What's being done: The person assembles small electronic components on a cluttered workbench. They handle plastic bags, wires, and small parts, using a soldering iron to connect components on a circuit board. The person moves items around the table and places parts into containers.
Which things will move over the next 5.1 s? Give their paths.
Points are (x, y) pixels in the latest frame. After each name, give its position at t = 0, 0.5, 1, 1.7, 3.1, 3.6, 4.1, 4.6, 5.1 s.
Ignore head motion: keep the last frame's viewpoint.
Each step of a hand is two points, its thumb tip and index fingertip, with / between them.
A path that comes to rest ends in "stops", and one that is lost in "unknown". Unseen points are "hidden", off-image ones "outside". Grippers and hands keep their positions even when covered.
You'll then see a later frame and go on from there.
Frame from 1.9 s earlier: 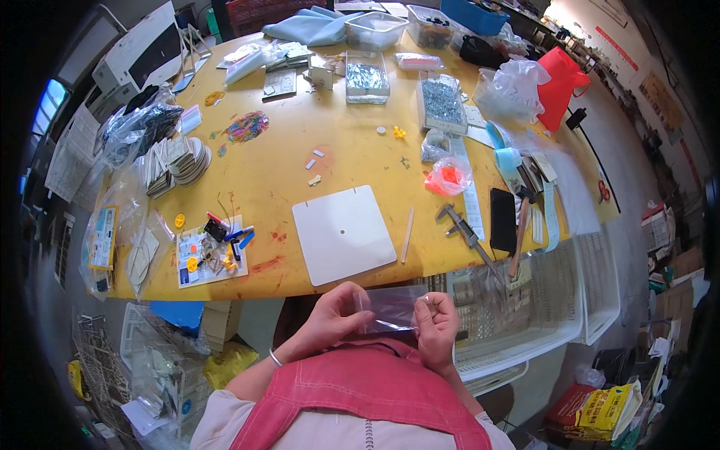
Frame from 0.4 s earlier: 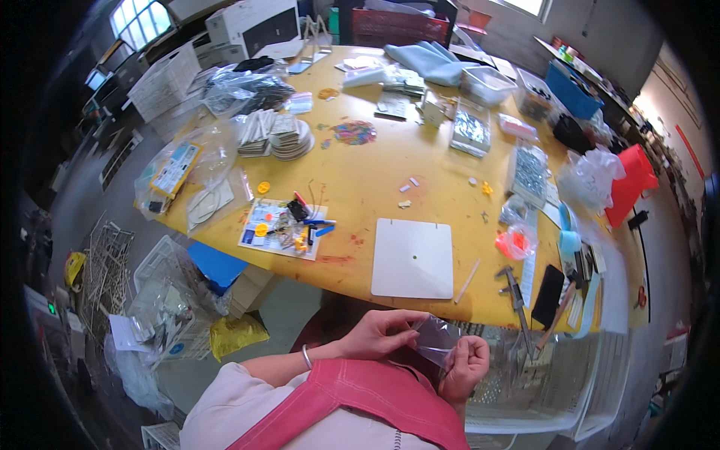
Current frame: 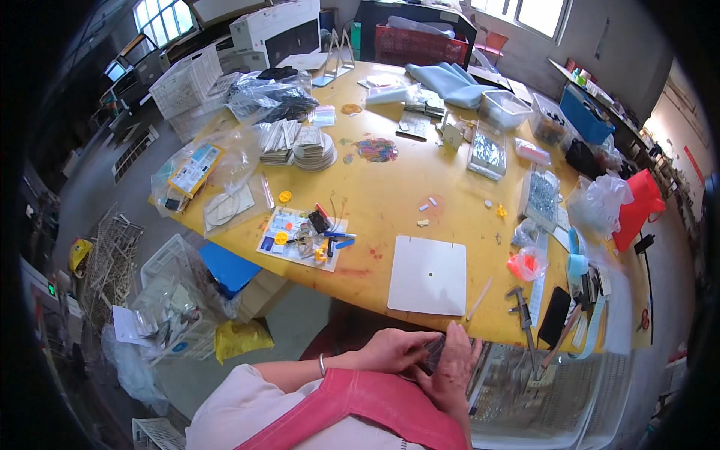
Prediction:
small clear zip bag: (433, 352) (416, 350) (420, 367) (408, 348) (433, 341) (434, 337) (432, 333) stops
left hand: (422, 355)/(438, 334) (408, 366)/(423, 350) outside (226, 359)/(273, 373) (388, 308)/(404, 288) (392, 308)/(404, 288) (396, 306)/(406, 288) (396, 307)/(406, 288) (387, 296)/(395, 279)
right hand: (413, 365)/(453, 328) (398, 358)/(423, 336) (401, 367)/(429, 347) (388, 353)/(414, 326) (412, 343)/(441, 321) (410, 338)/(439, 315) (410, 337)/(438, 313) (409, 335)/(436, 312) (415, 332)/(439, 309)

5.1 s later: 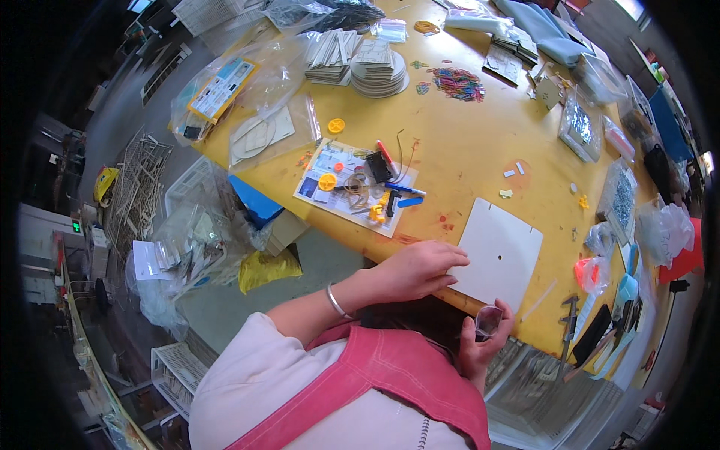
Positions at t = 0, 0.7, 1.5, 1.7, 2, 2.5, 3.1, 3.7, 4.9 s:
small clear zip bag: (487, 323) (479, 325) (471, 323) (467, 322) (463, 324) (445, 303) (411, 305) (422, 287) (412, 300)
short red stick: (384, 151) (384, 151) (384, 151) (384, 151) (384, 151) (384, 151) (384, 151) (385, 150) (404, 297)
left hand: (449, 279)/(462, 261) (352, 153)/(345, 151) (362, 153)/(362, 147) (362, 151)/(360, 146) (362, 149)/(360, 146) (366, 169)/(367, 163) (398, 292)/(403, 284) (375, 146)/(379, 142) (402, 283)/(422, 274)
right hand: (466, 320)/(497, 301) (459, 321)/(491, 303) (448, 322)/(481, 301) (445, 321)/(477, 300) (440, 323)/(473, 300) (421, 309)/(449, 280) (387, 307)/(403, 266) (398, 304)/(415, 265) (389, 301)/(410, 263)

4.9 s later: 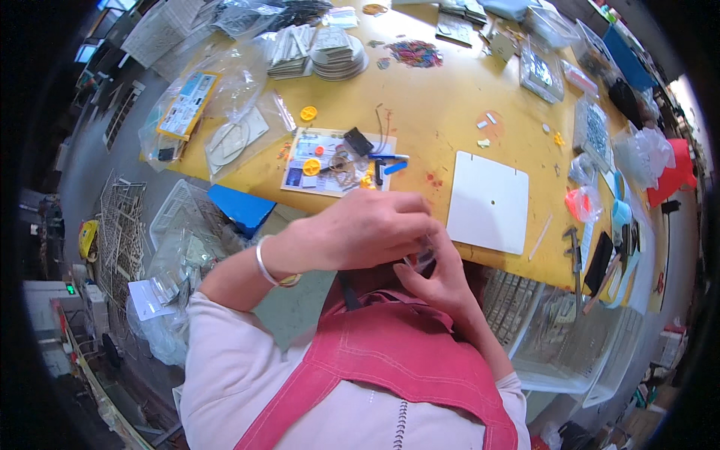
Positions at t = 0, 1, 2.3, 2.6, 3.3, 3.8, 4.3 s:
small clear zip bag: (421, 259) (473, 208) (473, 208) (473, 208) hidden hidden hidden
short red stick: (412, 259) (470, 206) (470, 206) (470, 206) hidden hidden hidden
pair of thin tan rubber bands: (343, 171) hidden (321, 150) (300, 193) (206, 351) (250, 427) outside
left hand: (409, 240)/(426, 226) (344, 168)/(336, 166) (320, 138)/(320, 139) (292, 188)/(288, 184) (202, 355)/(198, 355) (252, 439)/(250, 440) outside
right hand: (399, 265)/(410, 223) (470, 248)/(500, 197) (425, 260)/(434, 206) (319, 238)/(313, 190) (213, 344)/(216, 348) (242, 427)/(244, 427) outside

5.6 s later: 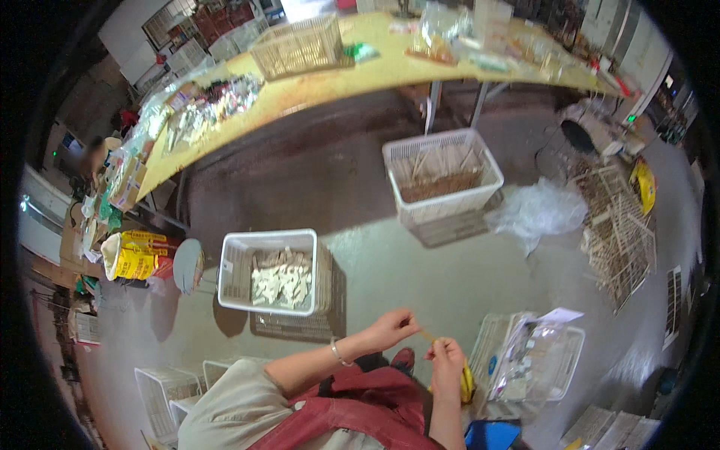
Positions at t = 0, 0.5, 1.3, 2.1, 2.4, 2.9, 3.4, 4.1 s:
pair of thin tan rubber bands: (429, 335) (395, 276) (370, 74) (375, 78) stops
large clear bag of rubber bands: (434, 42) (434, 42) (434, 42) (434, 42) (434, 42) (429, 38) (428, 36) (419, 17)
left hand: (420, 327)/(409, 332) (381, 263)/(381, 278) (360, 67)/(360, 75) (360, 92)/(355, 94) (355, 91)/(352, 90) (366, 75)/(366, 73) (367, 75)/(366, 73) (408, 8)/(410, 3)
right hand: (438, 340)/(435, 343) (409, 271)/(405, 279) (458, 169)/(457, 172) (464, 69)/(465, 71) (451, 21)/(461, 11) (454, 28)/(456, 25) (444, 25)/(446, 23) (405, 23)/(404, 22)

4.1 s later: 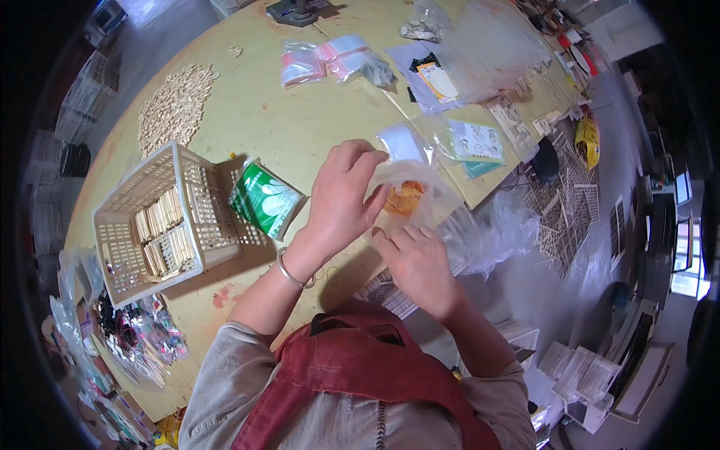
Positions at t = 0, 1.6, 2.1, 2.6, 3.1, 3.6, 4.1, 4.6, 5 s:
large clear bag of rubber bands: (412, 200) (410, 206) (411, 211) (402, 199) (398, 200) (405, 199) (402, 176) stops
small bunch of orange rubber bands: hidden hidden (413, 202) (411, 201) (409, 200) (407, 199) (415, 239) (476, 311) (490, 403)
left hand: (389, 191)/(388, 163) (418, 198)/(412, 194) (411, 204)/(408, 208) (418, 180)/(411, 177) (426, 199)/(417, 191) (409, 195)/(407, 204) (421, 226)/(423, 230) (469, 312)/(477, 303) (490, 403)/(493, 398)
right hand: (391, 255)/(382, 238) (387, 270)/(389, 265) (392, 275)/(391, 271) (384, 273)/(384, 269) (380, 276)/(380, 273) (388, 263)/(393, 256) (435, 238)/(434, 239) (468, 313)/(468, 317) (489, 406)/(487, 403)

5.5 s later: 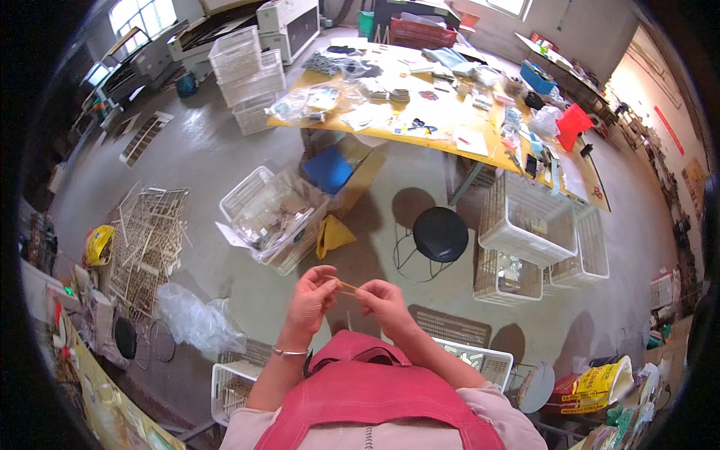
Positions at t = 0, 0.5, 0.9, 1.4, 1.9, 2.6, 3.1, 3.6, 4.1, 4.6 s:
small clear zip bag: hidden (462, 138) (462, 138) (462, 138) (462, 138) (462, 138) (456, 135) (477, 134) stops
small bunch of orange rubber bands: (348, 288) (359, 166) (357, 158) (354, 147) (406, 125) (443, 142) (447, 152) (454, 141) (464, 128) (467, 135)
left hand: (334, 282)/(334, 272) (355, 175)/(358, 172) (353, 154)/(355, 152) (352, 143)/(354, 142) (403, 122)/(403, 122) (440, 141)/(441, 139) (445, 149)/(445, 148) (452, 138)/(452, 137) (462, 127)/(462, 125) (473, 130)/(475, 129)
right hand: (356, 290)/(356, 294) (364, 156)/(363, 156) (386, 30)/(364, 18) (414, 29)/(386, 24) (456, 143)/(461, 130) (455, 149)/(458, 131) (449, 141)/(453, 126) (474, 130)/(474, 124) (471, 134)/(475, 122) (467, 137)/(472, 122)

